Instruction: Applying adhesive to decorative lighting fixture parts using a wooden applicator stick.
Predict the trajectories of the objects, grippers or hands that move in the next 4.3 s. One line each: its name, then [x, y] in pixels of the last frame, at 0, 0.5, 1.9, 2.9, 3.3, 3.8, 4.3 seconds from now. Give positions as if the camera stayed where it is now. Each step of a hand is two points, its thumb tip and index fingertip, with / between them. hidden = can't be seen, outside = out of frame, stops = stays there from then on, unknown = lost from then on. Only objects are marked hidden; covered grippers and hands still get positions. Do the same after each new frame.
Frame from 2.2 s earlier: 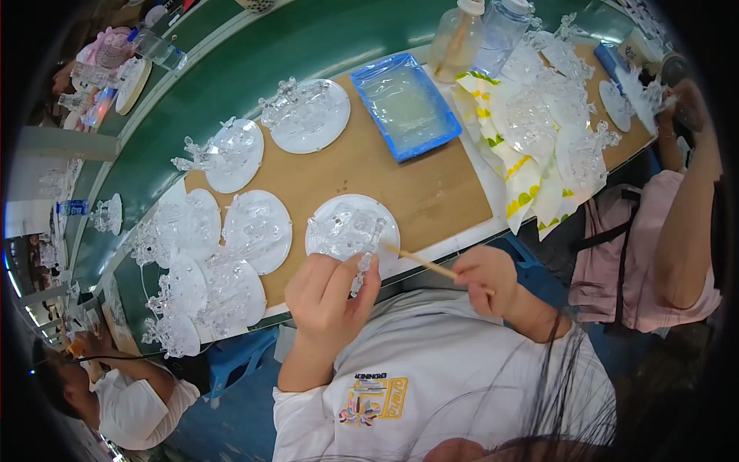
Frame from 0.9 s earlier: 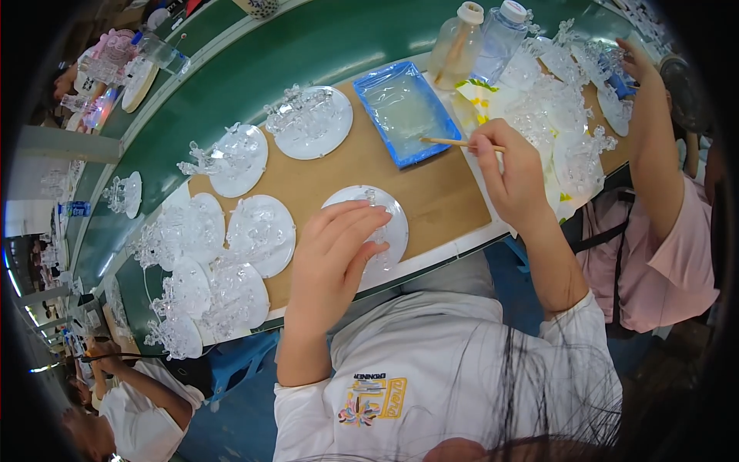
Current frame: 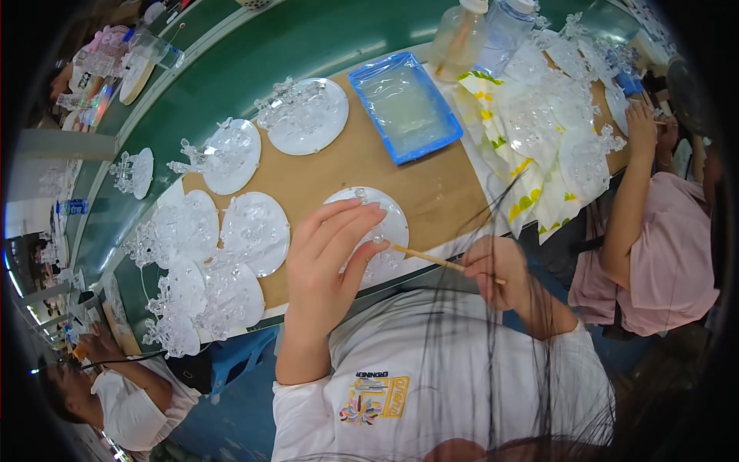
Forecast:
wooden applicator stick: [445, 263] [448, 269] [440, 279] [405, 310] [435, 302] [450, 289] [519, 272]
white disc with clear ornaments: [365, 231] [365, 230] [364, 226] [361, 241] [360, 243] [358, 246] [171, 56]
left hand: [376, 245]/[379, 215] [371, 244]/[378, 210] [367, 216]/[358, 194] [351, 233]/[336, 218] unknown
right hand: [473, 274]/[465, 272] [474, 278]/[465, 280] [460, 296]/[456, 293] [440, 327]/[429, 323] [465, 312]/[454, 314] [480, 300]/[476, 297] [577, 292]/[559, 283]

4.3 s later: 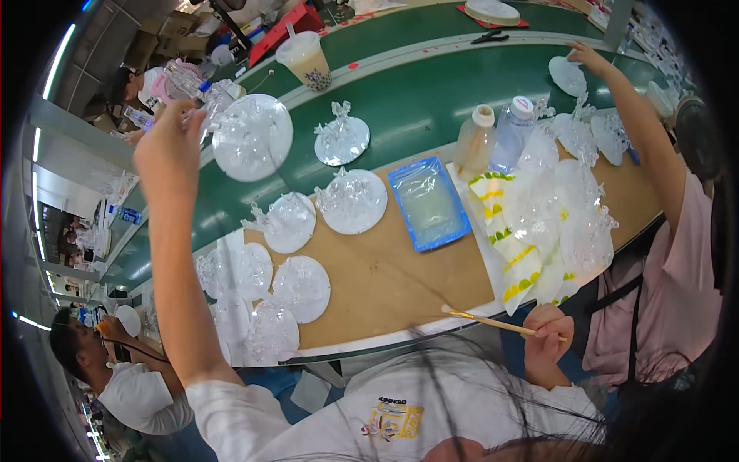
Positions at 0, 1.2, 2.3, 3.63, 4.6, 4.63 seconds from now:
wooden applicator stick: [503, 326] [498, 255] [472, 311] [434, 313] [410, 333] [409, 333]
white disc with clear ornaments: [251, 136] hidden [432, 114] stops
white disc with clear ornaments: [342, 140] [340, 187] [390, 305] [394, 303] [401, 304] [401, 304]
left hand: [195, 115]/[190, 112] [235, 233]/[242, 216] [352, 312]/[357, 296] [356, 314]/[367, 301] [371, 329]/[370, 317] [371, 329]/[370, 317]
right hand: [551, 339]/[540, 334] [527, 261]/[522, 263] [509, 314]/[498, 315] [453, 314]/[448, 315] [420, 351]/[426, 346] [419, 353]/[426, 347]

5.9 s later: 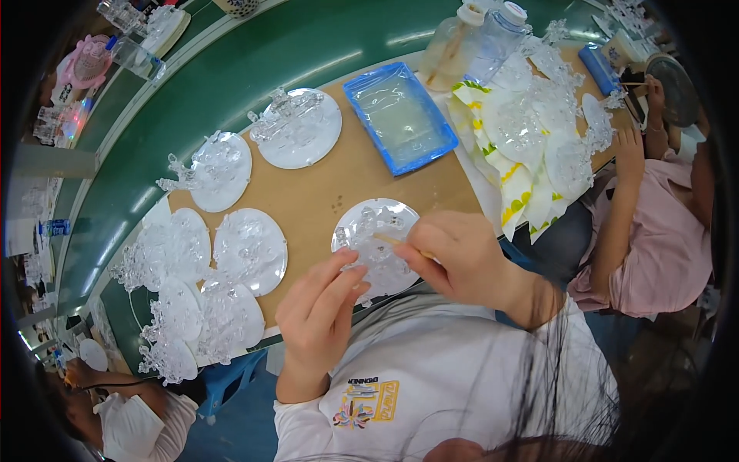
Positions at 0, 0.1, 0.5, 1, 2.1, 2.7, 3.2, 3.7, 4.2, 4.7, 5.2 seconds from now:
wooden applicator stick: [406, 246] [408, 239] [402, 251] [426, 242] [487, 217] [485, 207] [468, 206] [460, 235] [463, 251] stops
white disc with clear ornaments: [376, 244] [377, 244] [379, 243] [381, 242] [381, 245] [372, 229] [373, 228] [373, 229] [371, 232] [369, 237] [360, 236]
right hand: [400, 247]/[417, 245] [406, 244]/[422, 240] [380, 250]/[400, 248] [435, 249]/[440, 252] [528, 201]/[517, 212] [524, 196]/[512, 199] [490, 193]/[484, 202] [485, 216]/[480, 222] [488, 237]/[485, 246] [493, 237]/[488, 244] [491, 245]/[486, 247]

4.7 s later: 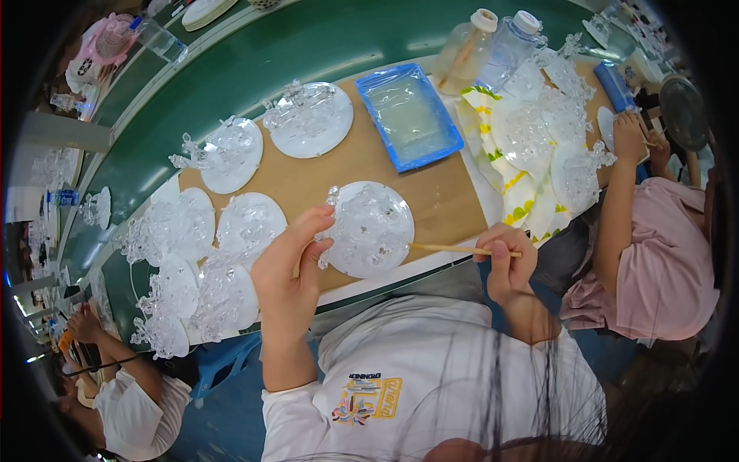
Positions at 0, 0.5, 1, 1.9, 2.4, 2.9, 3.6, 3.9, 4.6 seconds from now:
wooden applicator stick: [464, 249] [459, 249] [435, 263] [439, 277] [448, 274] [469, 145] [446, 244] [443, 243] [453, 241]
left hand: [321, 244]/[325, 218] [314, 250]/[315, 228] [322, 263]/[319, 245] [337, 272]/[330, 258] [333, 275]/[331, 262] [362, 266]/[359, 251] [364, 267]/[364, 250] stops
right hand: [491, 241]/[485, 247] [487, 248]/[483, 250] [457, 265]/[456, 268] [467, 270]/[464, 278] [476, 268]/[472, 275] [494, 140]/[492, 150] [458, 242]/[460, 246] [459, 242]/[461, 247] [483, 234]/[474, 241]

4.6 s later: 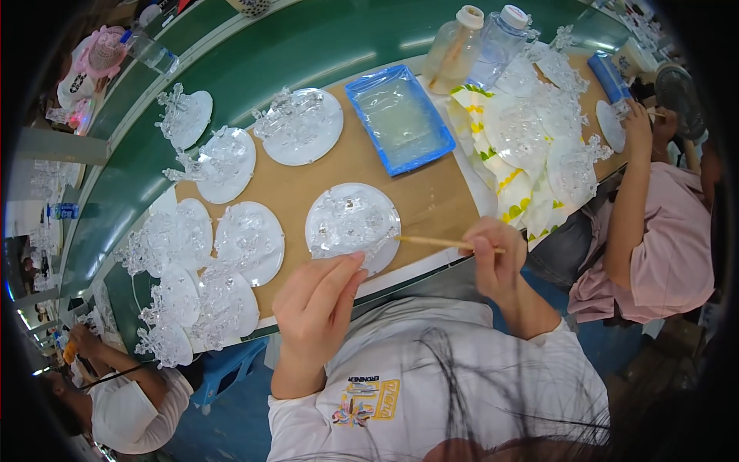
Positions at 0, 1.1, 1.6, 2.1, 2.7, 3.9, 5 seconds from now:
wooden applicator stick: [448, 244] [446, 247] [492, 175] [460, 239] [441, 251] [457, 245] [431, 272]
white disc with clear ornaments: [352, 229] [363, 242] [359, 252] [363, 237] [364, 242] [362, 245] [358, 265]
left hand: [355, 275]/[360, 256] [378, 253]/[395, 228] [377, 244]/[377, 221] [383, 241]/[381, 213] [383, 240]/[379, 213] [383, 239]/[380, 214] [365, 214]/[349, 203]
right hand: [477, 235]/[469, 242] [474, 245]/[467, 249] [536, 177]/[525, 185] [493, 233]/[486, 240] [467, 253]/[463, 253] [489, 237]/[483, 245] [457, 273]/[454, 275]

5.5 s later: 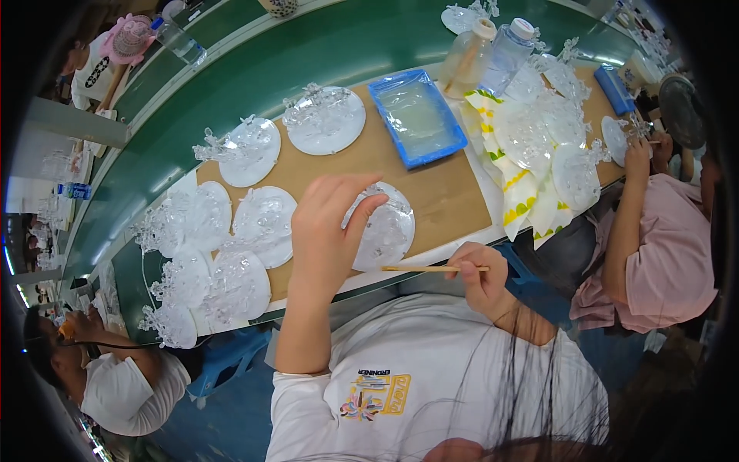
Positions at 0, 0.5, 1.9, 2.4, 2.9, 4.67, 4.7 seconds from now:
wooden applicator stick: [434, 269] [504, 239] [514, 156] [476, 135] [462, 230] [423, 267] [421, 266]
white disc with clear ornaments: [372, 225] [429, 177] [399, 2] stops
white disc with clear ornaments: [324, 119] [324, 119] [340, 155] [373, 216] [378, 231] [385, 232] [385, 232]
left hand: [382, 199]/[374, 179] [312, 241]/[321, 222] [287, 162]/[298, 151] [336, 238]/[335, 209] [341, 241]/[346, 212] [364, 267]/[357, 244] [364, 268]/[357, 244]
right hand: [463, 260]/[462, 267] [559, 219]/[544, 229] [544, 156]/[531, 161] [494, 124]/[490, 135] [495, 223]/[485, 234] [423, 297]/[435, 285] [423, 296]/[435, 283]

